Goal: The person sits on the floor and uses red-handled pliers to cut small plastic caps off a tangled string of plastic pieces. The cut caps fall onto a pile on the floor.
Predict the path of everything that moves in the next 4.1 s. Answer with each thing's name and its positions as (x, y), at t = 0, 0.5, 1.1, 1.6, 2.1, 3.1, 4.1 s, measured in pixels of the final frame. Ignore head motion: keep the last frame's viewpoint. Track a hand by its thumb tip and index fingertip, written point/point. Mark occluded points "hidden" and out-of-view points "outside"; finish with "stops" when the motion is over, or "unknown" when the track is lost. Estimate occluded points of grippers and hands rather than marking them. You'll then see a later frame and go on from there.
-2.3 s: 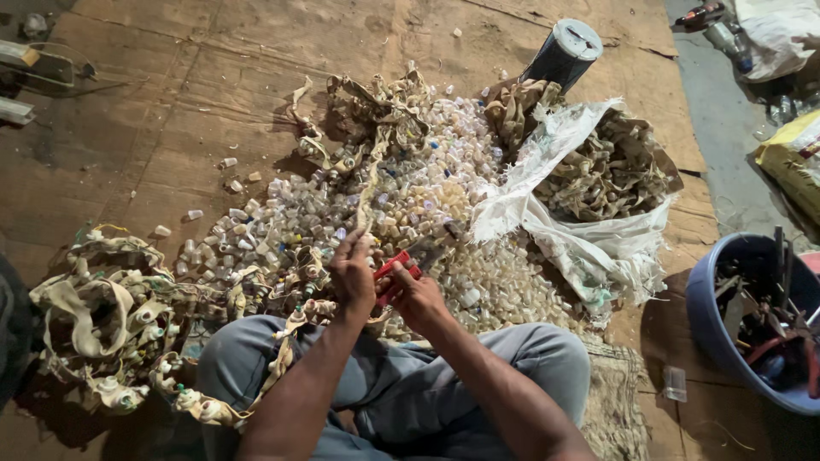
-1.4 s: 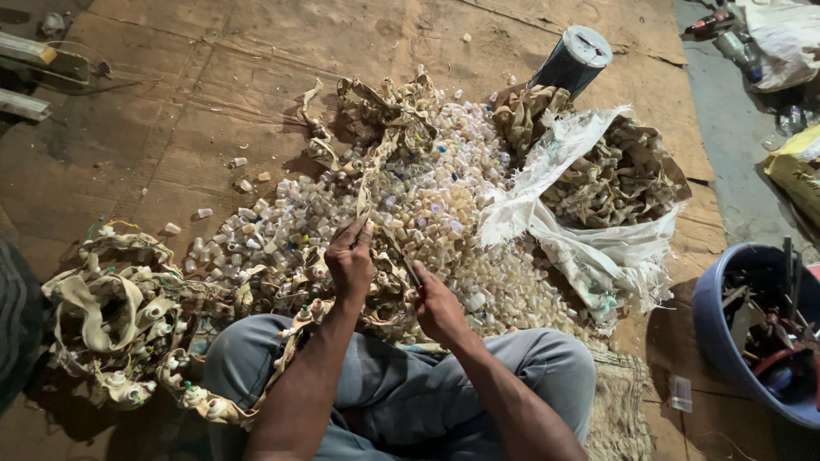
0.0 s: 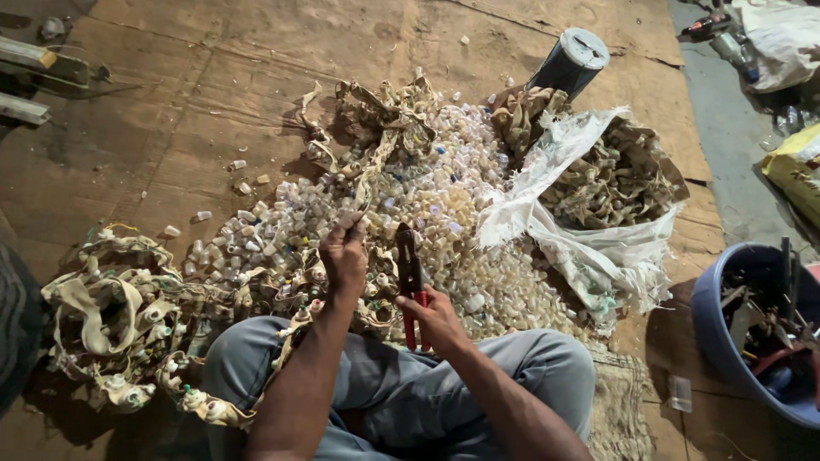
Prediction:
red-handled pliers: (410, 279) (403, 280) (424, 249) (421, 252) (411, 259) (399, 285) (399, 280)
tangled beige strip with plastic caps: (355, 229) (360, 230) (367, 236) (350, 232) (357, 243) (361, 235) (373, 238)
left hand: (361, 224)/(362, 215) (367, 226)/(367, 216) (374, 237)/(374, 226) (357, 233)/(355, 223) (368, 232)/(371, 230) (364, 229)/(370, 224) (377, 234)/(372, 229)
right hand: (403, 300)/(407, 303) (397, 306)/(396, 300) (411, 261)/(407, 258) (406, 280)/(403, 266) (408, 294)/(401, 270) (405, 326)/(391, 297) (397, 320)/(391, 282)

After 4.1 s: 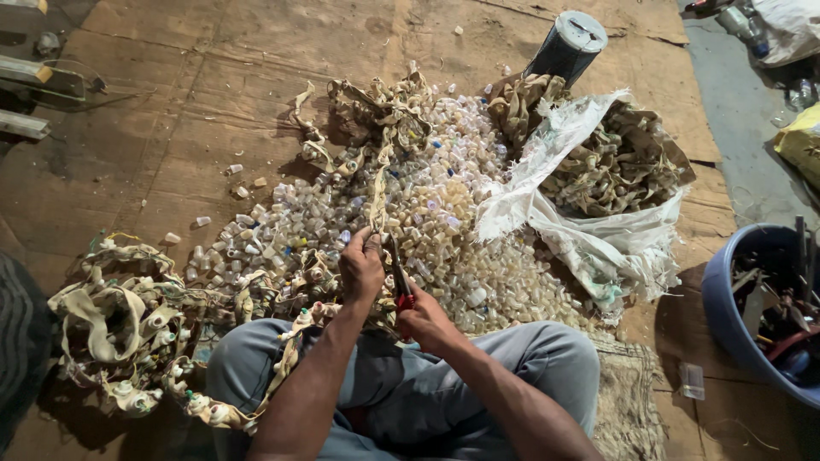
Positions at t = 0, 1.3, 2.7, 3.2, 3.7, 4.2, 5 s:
red-handled pliers: (400, 279) (419, 257) (446, 241) (426, 250) (448, 240) (423, 265) (404, 265)
tangled beige strip with plastic caps: (372, 238) (359, 239) (382, 256) (382, 257) (314, 194) (355, 235) (361, 235)
left hand: (376, 234)/(371, 229) (356, 230)/(368, 237) (378, 251)/(387, 242) (385, 257)/(383, 261) (321, 202)/(327, 187) (361, 240)/(366, 242) (369, 239)/(369, 237)
right hand: (398, 319)/(391, 282) (411, 265)/(399, 272) (454, 268)/(440, 245) (427, 288)/(416, 258) (442, 287)/(433, 247) (433, 300)/(426, 259) (424, 306)/(412, 255)

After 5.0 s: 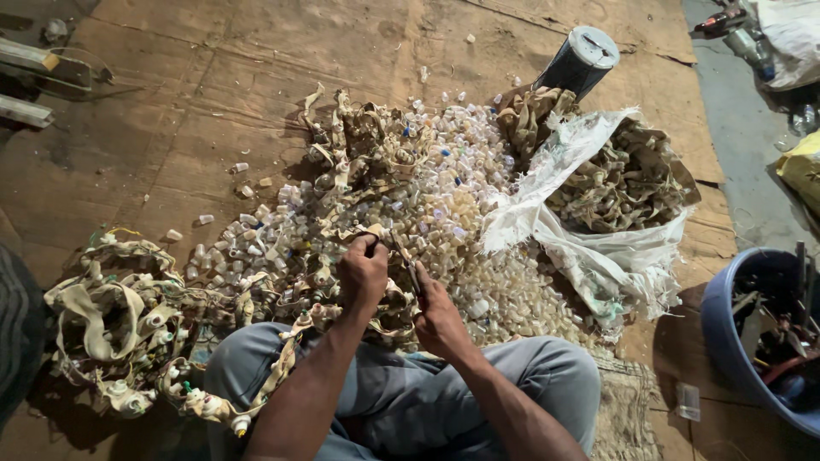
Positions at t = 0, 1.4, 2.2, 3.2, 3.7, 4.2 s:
red-handled pliers: (411, 270) (408, 278) (401, 284) (396, 285) (402, 277) (413, 296)
tangled beige strip with plastic caps: (369, 238) (357, 232) (359, 233) (364, 234) (365, 233) (347, 228)
left hand: (377, 242)/(376, 240) (371, 231)/(351, 229) (374, 235)/(357, 228) (378, 238)/(366, 228) (380, 238)/(368, 228) (356, 224)/(350, 222)
right hand: (429, 312)/(420, 260) (409, 314)/(402, 294) (408, 329)/(391, 298) (400, 323)/(391, 287) (390, 296)/(402, 310) (401, 302)/(406, 325)

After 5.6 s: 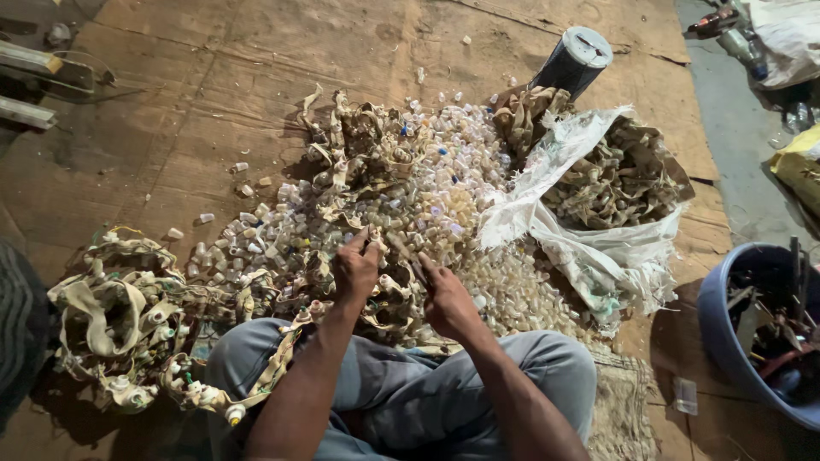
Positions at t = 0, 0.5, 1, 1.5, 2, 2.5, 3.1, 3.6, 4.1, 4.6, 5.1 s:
red-handled pliers: (414, 264) (413, 269) (413, 275) (409, 269) (407, 280) (402, 282) (405, 264) (399, 285) (406, 283) (420, 263) (432, 258)
left hand: (372, 245)/(365, 230) (381, 247)/(379, 227) (381, 252)/(384, 231) (378, 252)/(382, 228) (382, 243)/(382, 230) (371, 231)/(373, 228) (377, 238)/(376, 227) (383, 243)/(378, 234) (373, 236)/(367, 225) (376, 242)/(376, 237) (382, 245)/(383, 238)
right hand: (434, 294)/(424, 253) (433, 301)/(424, 256) (429, 302)/(421, 260) (416, 292)/(420, 270) (393, 295)/(396, 296) (388, 301)/(389, 304) (407, 283)/(414, 263) (403, 306)/(392, 305) (409, 305)/(400, 306) (409, 267)/(402, 274) (410, 290)/(411, 267)

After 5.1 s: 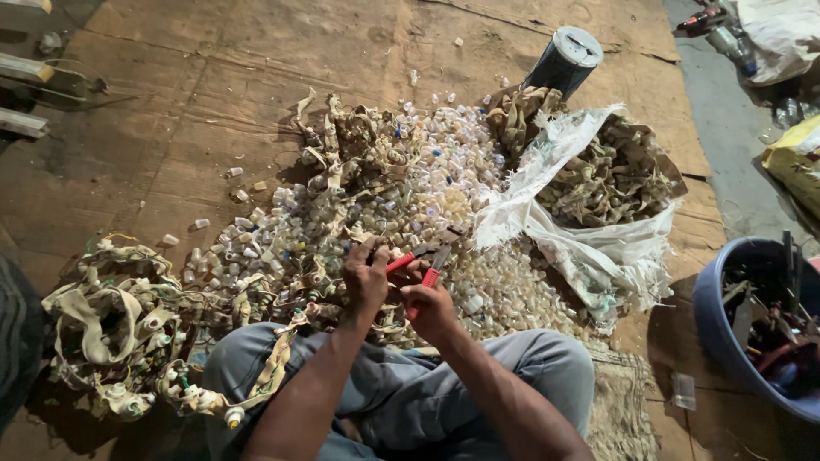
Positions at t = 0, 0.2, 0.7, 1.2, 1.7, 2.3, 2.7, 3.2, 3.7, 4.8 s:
red-handled pliers: (428, 259) (440, 240) (404, 274) (401, 279) (405, 275) (403, 272) (406, 268) (428, 259) (411, 259) (402, 261)
tangled beige strip with plastic caps: (370, 250) (364, 245) (363, 241) (365, 242) (368, 242) (363, 241) (350, 229) (372, 255) (342, 247) (352, 248)
left hand: (378, 246)/(380, 239) (372, 241)/(371, 232) (370, 240)/(369, 230) (370, 239)/(369, 229) (375, 243)/(373, 234) (372, 241)/(370, 231) (356, 229)/(357, 224) (382, 254)/(385, 248) (346, 240)/(349, 234) (366, 250)/(359, 250)
right hand: (407, 290)/(408, 268) (428, 291)/(423, 264) (422, 313)/(412, 302) (408, 322)/(400, 303) (422, 316)/(410, 307) (414, 305)/(404, 296) (398, 295)/(403, 299) (416, 265)/(405, 271) (401, 282)/(392, 278) (403, 299)/(397, 252)

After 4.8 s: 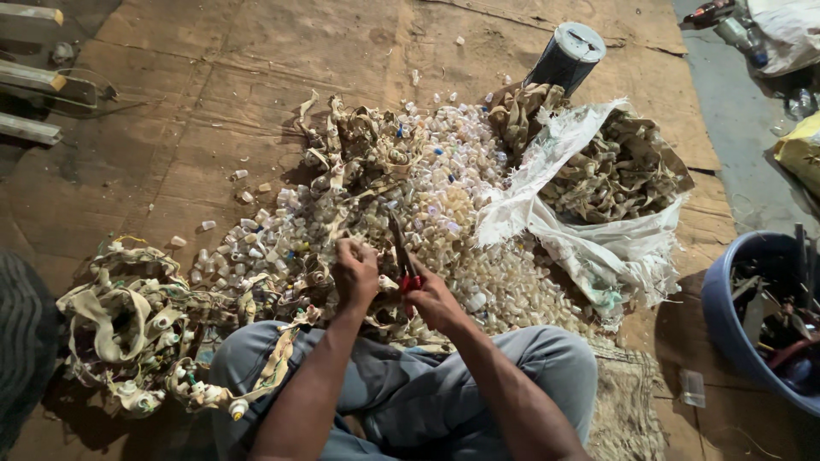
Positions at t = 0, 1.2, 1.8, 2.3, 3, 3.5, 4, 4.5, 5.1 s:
red-handled pliers: (404, 260) (425, 245) (439, 247) (417, 265) (420, 264) (414, 273) (409, 269) (414, 268) (406, 269)
tangled beige strip with plastic caps: (355, 248) (389, 261) (375, 266) (370, 256) (364, 250) (364, 246) (366, 245) (368, 247) (346, 242)
left hand: (369, 250)/(362, 250) (408, 290)/(404, 252) (387, 271)/(380, 266) (381, 254)/(372, 249) (369, 243)/(371, 246) (367, 236)/(368, 241) (373, 237)/(371, 243) (376, 239)/(375, 245) (342, 231)/(342, 237)
right hand: (405, 298)/(399, 251) (407, 271)/(417, 256) (427, 256)/(428, 250) (418, 264)/(407, 268) (407, 297)/(410, 280) (430, 305)/(424, 299) (433, 308)/(418, 296) (435, 300)/(428, 279) (407, 296)/(408, 306)

